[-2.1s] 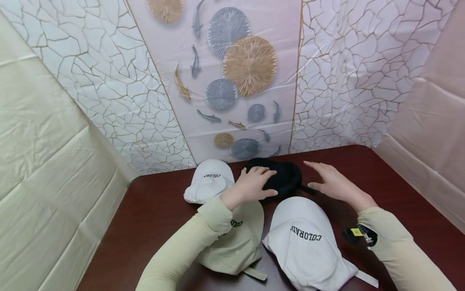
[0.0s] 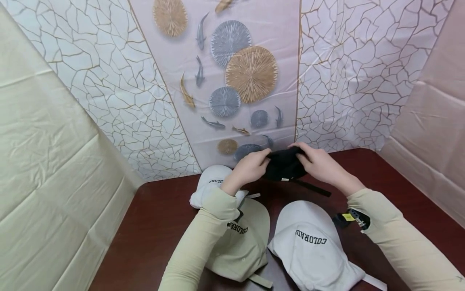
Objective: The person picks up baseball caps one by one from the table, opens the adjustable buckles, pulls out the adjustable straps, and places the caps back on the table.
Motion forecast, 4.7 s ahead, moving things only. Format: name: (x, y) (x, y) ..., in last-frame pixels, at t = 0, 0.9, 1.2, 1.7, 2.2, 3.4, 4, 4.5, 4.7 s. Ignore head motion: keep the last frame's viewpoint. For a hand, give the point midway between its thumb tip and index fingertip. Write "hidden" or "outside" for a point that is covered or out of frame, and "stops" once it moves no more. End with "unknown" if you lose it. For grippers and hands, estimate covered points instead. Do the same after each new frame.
black baseball cap: (285, 164) (273, 161) (269, 160) (258, 149) (268, 155) (289, 185) stops
left hand: (276, 159) (260, 155) (253, 155) (235, 147) (245, 151) (234, 152) (265, 178) (272, 189) (272, 192)
right hand: (297, 151) (292, 146) (301, 148) (306, 171) (284, 170) (287, 175) (286, 163) (285, 168) (285, 169)

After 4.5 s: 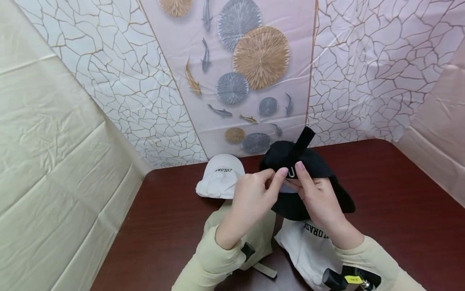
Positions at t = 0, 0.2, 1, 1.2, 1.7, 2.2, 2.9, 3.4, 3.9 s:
left hand: (280, 183) (280, 186) (284, 188) (283, 190) (277, 190) (268, 188) (271, 186) (267, 189) (260, 190)
right hand: (294, 161) (294, 162) (295, 176) (297, 180) (296, 168) (283, 173) (288, 179) stops

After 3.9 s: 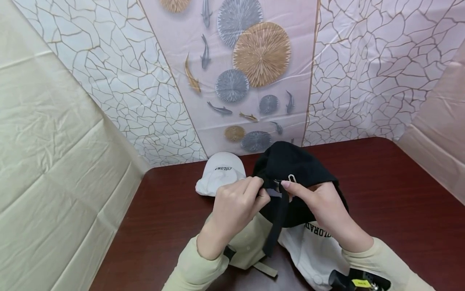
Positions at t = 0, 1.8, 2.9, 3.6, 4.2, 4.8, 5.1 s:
left hand: (261, 189) (271, 204) (264, 202) (267, 202) (256, 200) (228, 197) (235, 199)
right hand: (289, 178) (292, 200) (299, 196) (291, 204) (301, 203) (331, 199) (334, 198)

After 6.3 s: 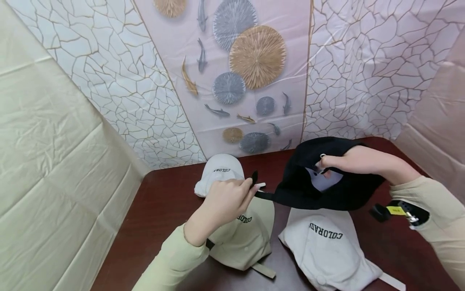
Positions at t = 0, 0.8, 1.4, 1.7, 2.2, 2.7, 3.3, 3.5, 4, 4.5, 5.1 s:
black baseball cap: (328, 175) (315, 143) (307, 158) (310, 158) (313, 160) (313, 160) (318, 158) (319, 162) stops
khaki Colorado cap: (240, 230) (240, 230) (240, 230) (240, 230) (240, 230) (240, 230) (240, 230) (240, 230) (240, 230) (236, 238) (229, 241)
left hand: (255, 189) (251, 161) (262, 180) (264, 178) (264, 171) (261, 179) (255, 179) (260, 177) (278, 196) (295, 250) (279, 269)
right hand: (323, 162) (300, 138) (292, 154) (289, 146) (299, 153) (304, 155) (307, 153) (313, 146) (341, 159) (349, 221) (337, 268)

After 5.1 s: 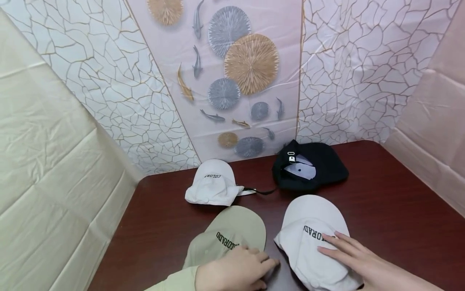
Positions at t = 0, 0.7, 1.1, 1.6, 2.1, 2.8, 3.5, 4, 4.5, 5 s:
large white Colorado cap: (317, 241) (312, 243) (309, 243) (308, 243) (312, 227) (301, 182) (294, 181) (293, 181) (296, 177) (300, 172)
khaki Colorado cap: (225, 244) (212, 240) (211, 239) (211, 239) (211, 237) (220, 230) stops
left hand: (275, 271) (265, 246) (296, 254) (298, 257) (300, 210) (280, 166) (275, 164) (275, 164) (271, 161) (284, 175)
right hand: (331, 268) (327, 271) (323, 273) (324, 269) (330, 224) (331, 175) (331, 204) (318, 192) (324, 176) (326, 166)

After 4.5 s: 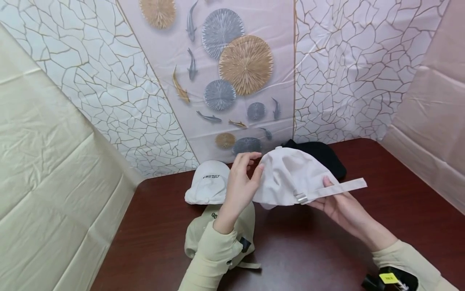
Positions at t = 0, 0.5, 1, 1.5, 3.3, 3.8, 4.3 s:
large white Colorado cap: (292, 176) (297, 171) (291, 171) (289, 171) (299, 171) stops
left hand: (267, 161) (280, 175) (296, 190) (294, 194) (298, 197) (289, 189) (286, 192)
right hand: (319, 175) (321, 165) (316, 169) (312, 174) (305, 195) (314, 197) unknown

